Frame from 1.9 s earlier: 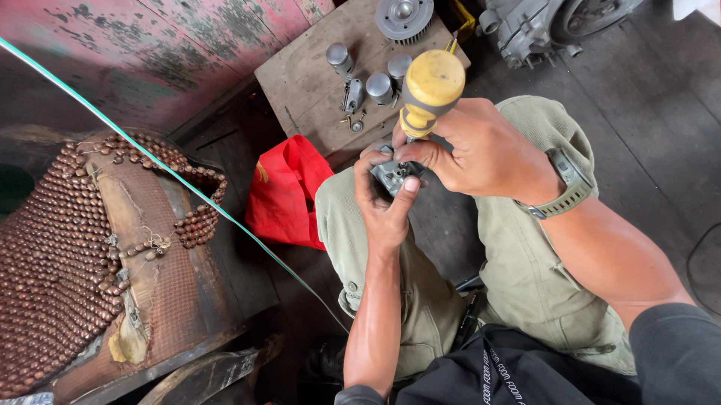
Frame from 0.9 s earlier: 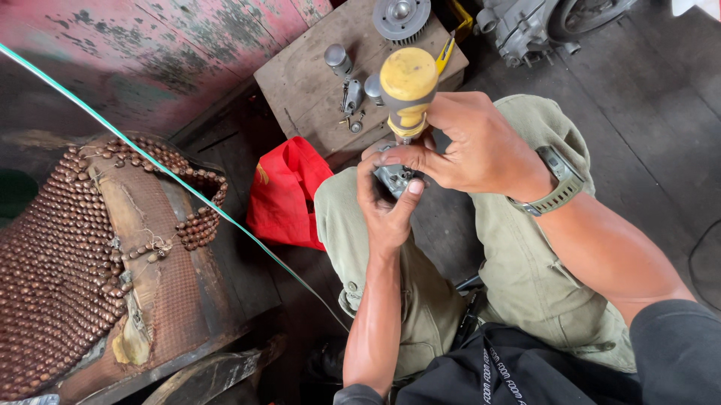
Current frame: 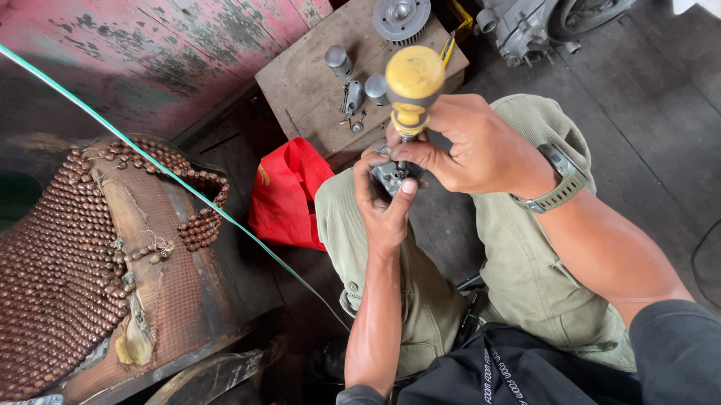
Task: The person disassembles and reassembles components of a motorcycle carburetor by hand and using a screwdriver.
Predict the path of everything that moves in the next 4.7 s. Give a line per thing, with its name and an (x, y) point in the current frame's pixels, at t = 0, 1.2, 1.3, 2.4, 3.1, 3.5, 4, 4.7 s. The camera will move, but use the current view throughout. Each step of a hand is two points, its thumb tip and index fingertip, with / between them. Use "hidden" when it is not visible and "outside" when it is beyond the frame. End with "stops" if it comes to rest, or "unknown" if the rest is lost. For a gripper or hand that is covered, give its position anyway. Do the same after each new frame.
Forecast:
yellow and grey screwdriver: (411, 104) (421, 101) (422, 100) (428, 98) (423, 99) (385, 112) (378, 106) (405, 122)
right hand: (395, 147)/(400, 144) (390, 144)/(391, 145) (389, 142)/(391, 146) (392, 143)/(385, 149) (390, 145)/(390, 149) (376, 155)/(400, 151) (378, 145)/(404, 149) (392, 155)/(407, 151)

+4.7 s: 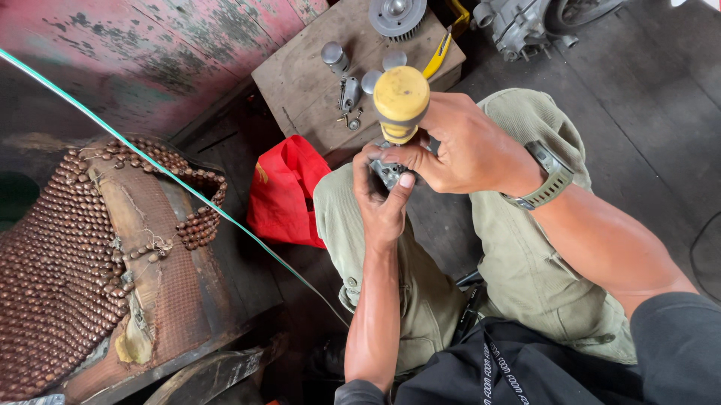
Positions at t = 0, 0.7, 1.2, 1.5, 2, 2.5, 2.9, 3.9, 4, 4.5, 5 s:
grey metal carburetor body: (390, 170) (387, 176) (385, 170) (384, 167) (376, 160) (385, 157) (396, 160) (403, 183) (411, 203) (431, 202) (432, 211)
yellow and grey screwdriver: (400, 116) (414, 142) (440, 148) (431, 131) (475, 119) (479, 98) (470, 92) (527, 90) (557, 105) (556, 109) (543, 121)
left hand: (405, 176)/(383, 158) (417, 181)/(387, 162) (423, 179)/(386, 168) (418, 178)/(382, 165) (412, 176)/(333, 147) (421, 173)/(366, 137) (436, 178)/(378, 146) (452, 202)/(382, 169) (461, 216)/(388, 184) (481, 218)/(405, 188) (480, 226)/(404, 199)
right hand: (388, 150)/(402, 145) (394, 166)/(406, 164) (390, 171)/(414, 168) (388, 160)/(400, 157) (395, 147)/(423, 130) (409, 138)/(438, 122) (428, 125)/(417, 138) (470, 132)/(482, 102) (492, 145)/(507, 113) (522, 157)/(491, 132) (504, 175)/(505, 159)

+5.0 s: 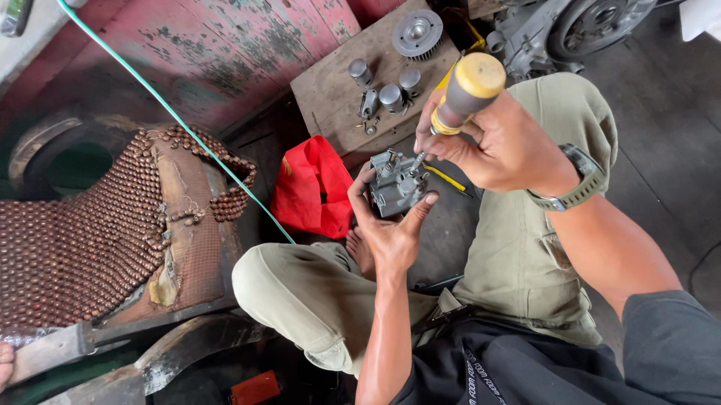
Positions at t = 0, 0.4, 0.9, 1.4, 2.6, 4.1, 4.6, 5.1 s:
grey metal carburetor body: (397, 183) (398, 191) (392, 194) (400, 203) (388, 200) (398, 190) stops
yellow and grey screwdriver: (455, 106) (447, 113) (442, 138) (440, 155) (395, 151) (397, 150) (398, 151) (405, 151)
left hand: (433, 198)/(377, 174) (434, 204)/(382, 181) (427, 212)/(375, 184) (434, 219)/(385, 189) (418, 210)/(372, 191) (422, 195)/(382, 174) stops
right hand: (427, 143)/(433, 134) (417, 149)/(425, 110) (423, 169)/(421, 152) (421, 183)/(433, 151) (408, 166)/(401, 112) (407, 164)/(400, 137) (411, 165)/(404, 137) (413, 167)/(412, 130)

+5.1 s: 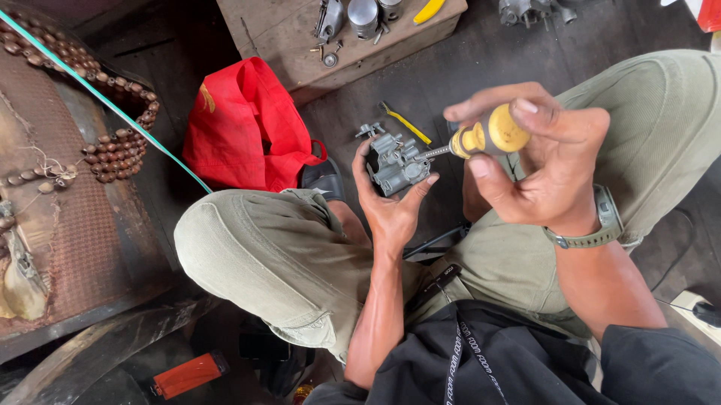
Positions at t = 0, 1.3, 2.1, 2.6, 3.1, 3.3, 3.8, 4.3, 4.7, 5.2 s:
right hand: (472, 158)/(522, 111) (494, 143)/(541, 123) (487, 153)/(537, 126) (475, 157)/(531, 122) (477, 156)/(539, 125) (468, 155)/(542, 122) (482, 152)/(526, 124) (482, 154)/(519, 124) (466, 154)/(525, 117) (478, 154)/(534, 117)

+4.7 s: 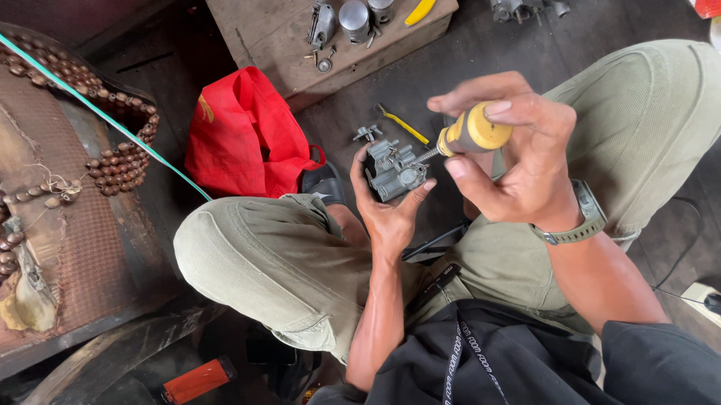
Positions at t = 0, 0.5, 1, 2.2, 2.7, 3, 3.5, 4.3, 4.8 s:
right hand: (448, 156)/(500, 118) (461, 155)/(509, 118) (466, 154)/(509, 120) (464, 157)/(510, 125) (469, 155)/(512, 120) (467, 159)/(510, 123) (469, 154)/(518, 124) (463, 162)/(508, 119) (453, 156)/(519, 114)

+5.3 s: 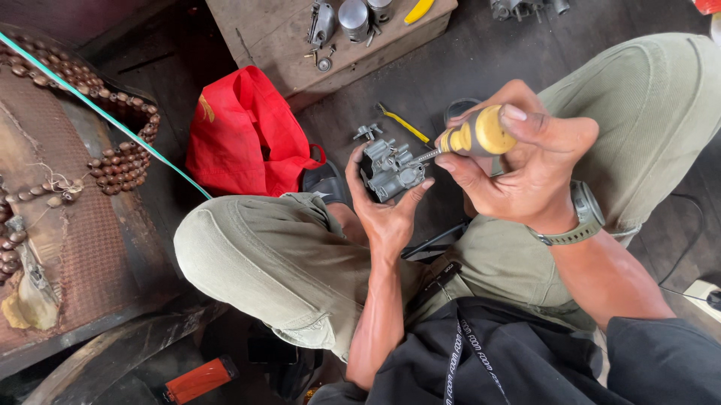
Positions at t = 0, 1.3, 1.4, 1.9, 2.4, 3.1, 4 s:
grey metal carburetor body: (392, 171) (394, 171) (392, 171) (388, 172) (387, 166) (356, 169) (316, 150)
yellow and grey screwdriver: (466, 136) (466, 136) (470, 133) (479, 125) (539, 81) (471, 112) (593, 100)
left hand: (428, 180)/(366, 146) (430, 181)/(368, 147) (429, 181)/(366, 148) (425, 179)/(358, 152) (424, 176)/(354, 149) (359, 185)/(330, 152) (270, 162)/(297, 114)
right hand: (445, 155)/(520, 119) (450, 153)/(527, 131) (450, 153)/(530, 128) (452, 135)/(533, 122) (514, 80)/(605, 43) (456, 123)/(469, 86) (582, 102)/(634, 33)

